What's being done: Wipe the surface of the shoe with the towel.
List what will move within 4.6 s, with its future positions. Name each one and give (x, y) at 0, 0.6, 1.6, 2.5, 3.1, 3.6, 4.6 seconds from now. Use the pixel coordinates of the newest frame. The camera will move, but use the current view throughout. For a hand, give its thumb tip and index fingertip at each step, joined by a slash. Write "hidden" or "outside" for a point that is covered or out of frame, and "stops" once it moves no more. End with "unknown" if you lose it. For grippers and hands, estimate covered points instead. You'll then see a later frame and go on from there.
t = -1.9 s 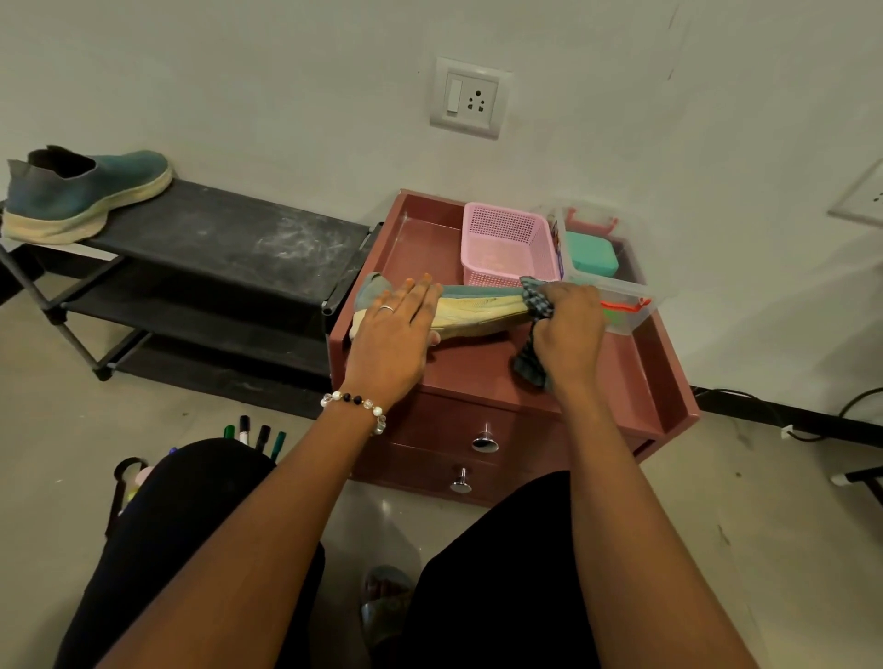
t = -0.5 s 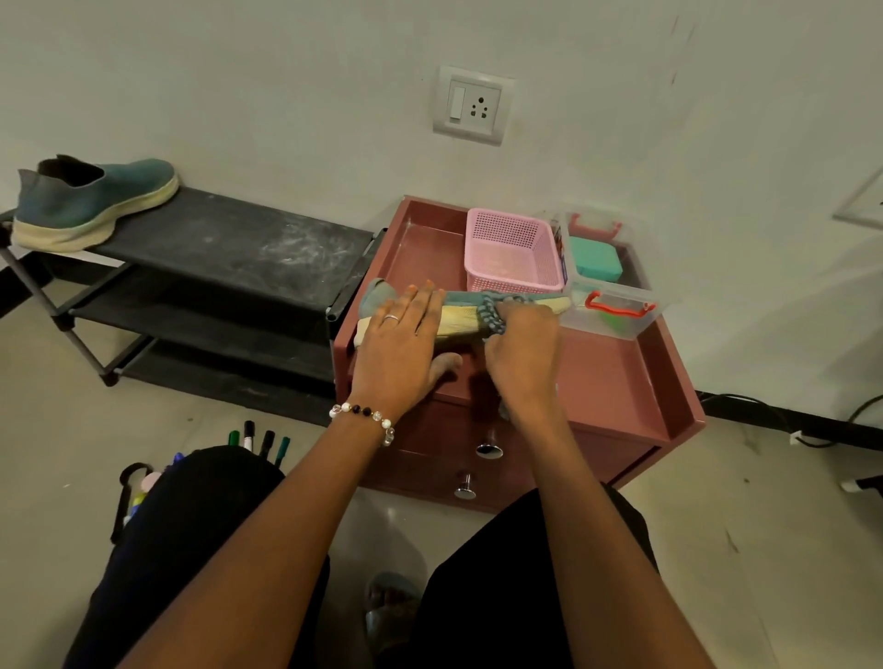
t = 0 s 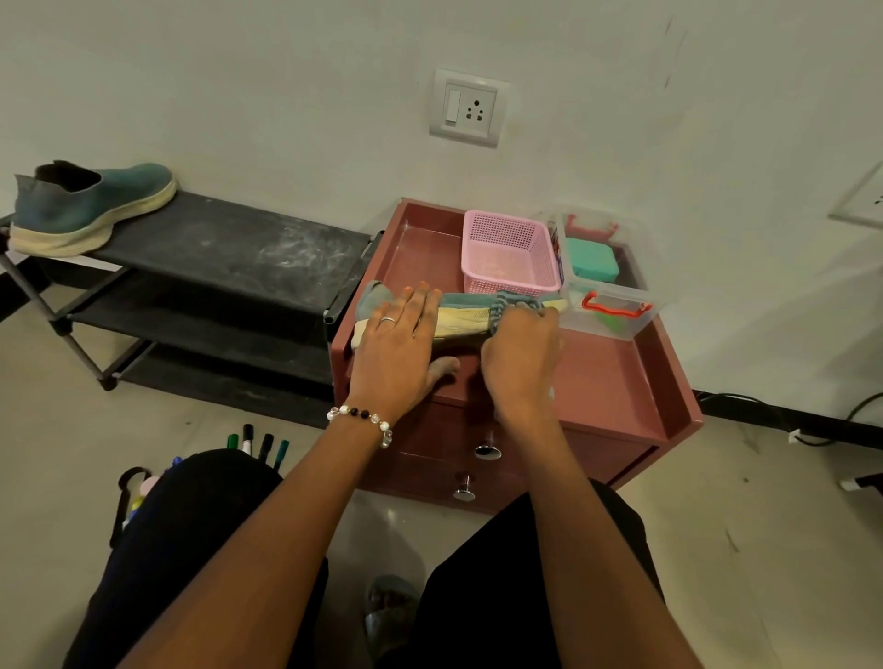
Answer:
teal slip-on shoe: (458, 314) (459, 317) (474, 345) (476, 354) stops
blue checked towel: (508, 306) (530, 351) (534, 375) (542, 401) (537, 410) (511, 415) (605, 416)
left hand: (457, 359)/(430, 288) (457, 371)/(431, 301) (453, 384)/(450, 361) (448, 383)/(465, 335) (428, 390)/(444, 360) (446, 381)/(449, 363) (458, 415)/(469, 340)
right hand: (509, 327)/(511, 314) (556, 336)/(547, 305) (596, 328)/(588, 312) (561, 373)/(556, 362) (549, 380)/(525, 359) (520, 392)/(488, 367) (550, 375)/(544, 368)

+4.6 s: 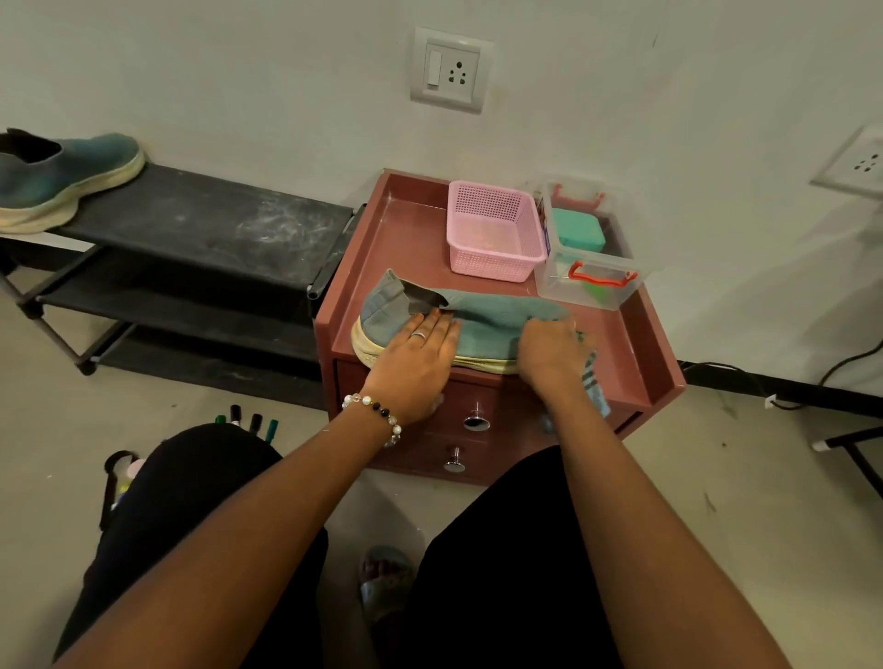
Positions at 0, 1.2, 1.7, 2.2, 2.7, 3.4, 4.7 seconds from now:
blue checked towel: (590, 383) (567, 377) (506, 392) (571, 361) (528, 383) (525, 384) (546, 378)
left hand: (446, 386)/(456, 312) (451, 388)/(458, 311) (451, 387)/(457, 311) (450, 390)/(457, 311) (446, 387)/(458, 310) (445, 388)/(457, 310) (482, 368)/(466, 306)
right hand: (537, 345)/(531, 338) (564, 325)/(571, 307) (518, 351)/(489, 341) (517, 350)/(524, 329) (537, 363)/(508, 335) (533, 364)/(499, 331) (549, 334)/(534, 318)

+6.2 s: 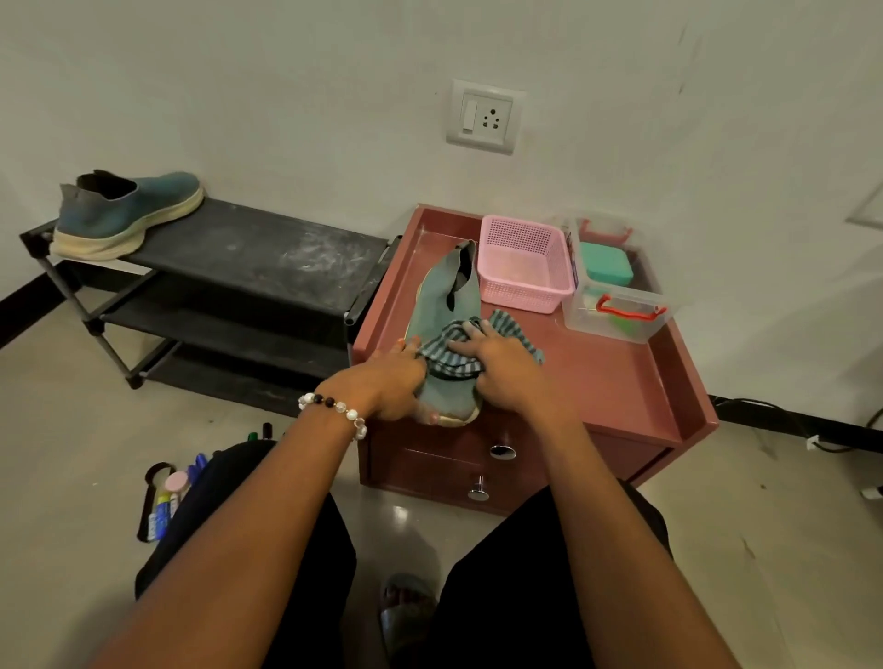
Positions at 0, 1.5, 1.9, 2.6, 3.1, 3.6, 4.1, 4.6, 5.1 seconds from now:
blue checked towel: (469, 345) (462, 323) (459, 295) (454, 297) (456, 303) (463, 336) (458, 294) (502, 346) (463, 342)
left hand: (436, 414)/(427, 354) (400, 380)/(427, 346) (401, 369)/(416, 324) (409, 373)/(419, 330) (408, 370)/(423, 330) (403, 378)/(425, 331) (405, 372)/(415, 325) (402, 376)/(422, 323) (398, 371)/(405, 326)
right hand: (483, 373)/(443, 334) (468, 373)/(449, 351) (452, 336)/(437, 307) (445, 336)/(431, 306) (442, 338)/(433, 314) (466, 365)/(459, 361) (446, 331)/(437, 300) (526, 352)/(514, 331) (499, 319)/(525, 308)

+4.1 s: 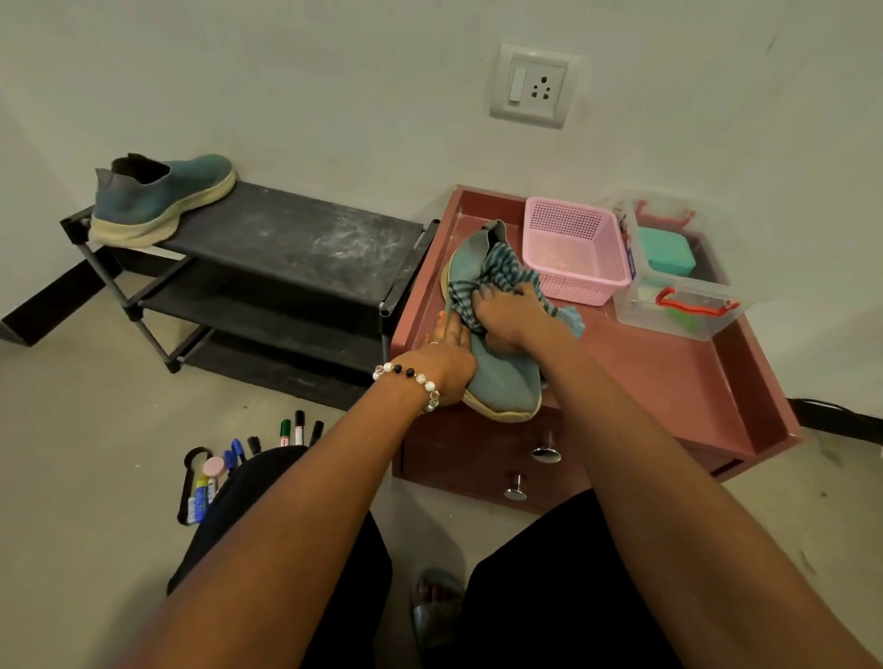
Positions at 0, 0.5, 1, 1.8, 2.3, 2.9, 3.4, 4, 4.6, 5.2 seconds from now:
teal slip-on shoe: (490, 324) (493, 322) (489, 319) (490, 315) (488, 313) (489, 310) (489, 310) (487, 307) stops
blue checked towel: (502, 284) (558, 346) (508, 338) (508, 318) (500, 293) (507, 305) (509, 321) (509, 314) (516, 329) (519, 334)
left hand: (445, 368)/(456, 318) (443, 373)/(463, 316) (439, 368)/(446, 319) (439, 374)/(454, 318) (435, 376)/(458, 322) (451, 369)/(456, 323) (452, 375)/(458, 338) (487, 378)/(465, 333) (490, 387)/(470, 343) (484, 390)/(483, 336)
right hand: (489, 325)/(479, 291) (584, 353)/(573, 330) (549, 313)/(578, 301) (493, 348)/(480, 320) (496, 335)/(483, 298) (496, 342)/(476, 307) (509, 356)/(477, 336) (487, 368)/(474, 316) (487, 384)/(476, 335) (498, 385)/(480, 351)

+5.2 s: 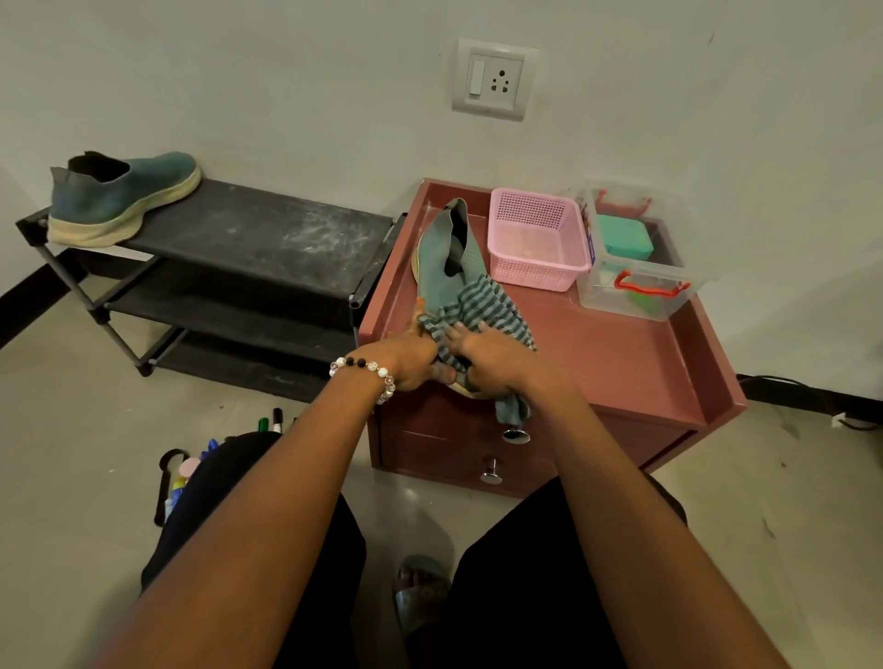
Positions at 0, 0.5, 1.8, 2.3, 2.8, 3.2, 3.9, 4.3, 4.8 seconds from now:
blue checked towel: (483, 320) (478, 314) (493, 352) (485, 336) (476, 309) (488, 350) (479, 350) stops
left hand: (451, 375)/(450, 323) (454, 375)/(439, 324) (434, 369)/(431, 313) (437, 369)/(434, 315) (455, 370)/(430, 317) (429, 367)/(428, 314) (405, 358)/(430, 311) (402, 361)/(431, 310) (398, 381)/(432, 309)
right hand: (463, 370)/(446, 338) (453, 366)/(444, 321) (501, 377)/(492, 387) (478, 374)/(467, 370) (461, 346)/(456, 305) (497, 381)/(478, 373) (490, 382)/(432, 346) (501, 388)/(437, 356) (492, 386)/(435, 357)

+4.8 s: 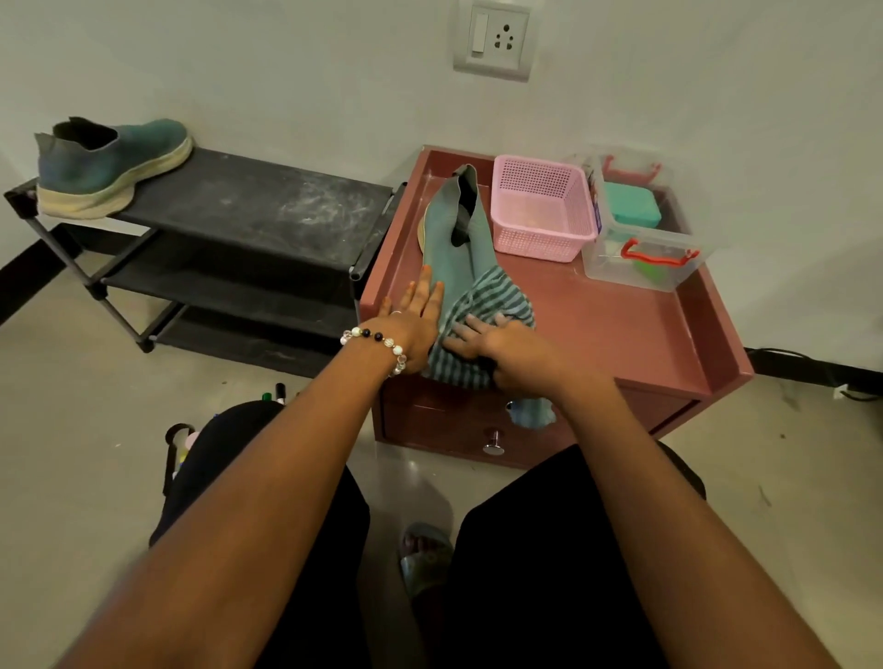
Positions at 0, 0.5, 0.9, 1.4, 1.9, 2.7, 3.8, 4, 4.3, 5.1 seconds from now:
blue checked towel: (483, 323) (488, 324) (504, 358) (517, 296) (489, 281) (483, 253) (510, 322) (515, 361) (491, 284) (509, 362)
left hand: (401, 352)/(434, 279) (396, 347)/(435, 281) (396, 338)/(437, 279) (474, 329)/(465, 300) (482, 340)/(459, 291) (488, 349)/(458, 291) (491, 351)/(456, 295) (482, 353)/(456, 295) (494, 351)/(456, 289) (488, 360)/(456, 293)
right hand: (496, 356)/(438, 328) (480, 351)/(452, 313) (546, 343)/(491, 328) (512, 314)/(486, 262) (487, 300)/(479, 261) (470, 276)/(461, 239) (490, 331)/(482, 317) (475, 357)/(502, 355) (481, 293)/(467, 251) (505, 363)/(490, 354)

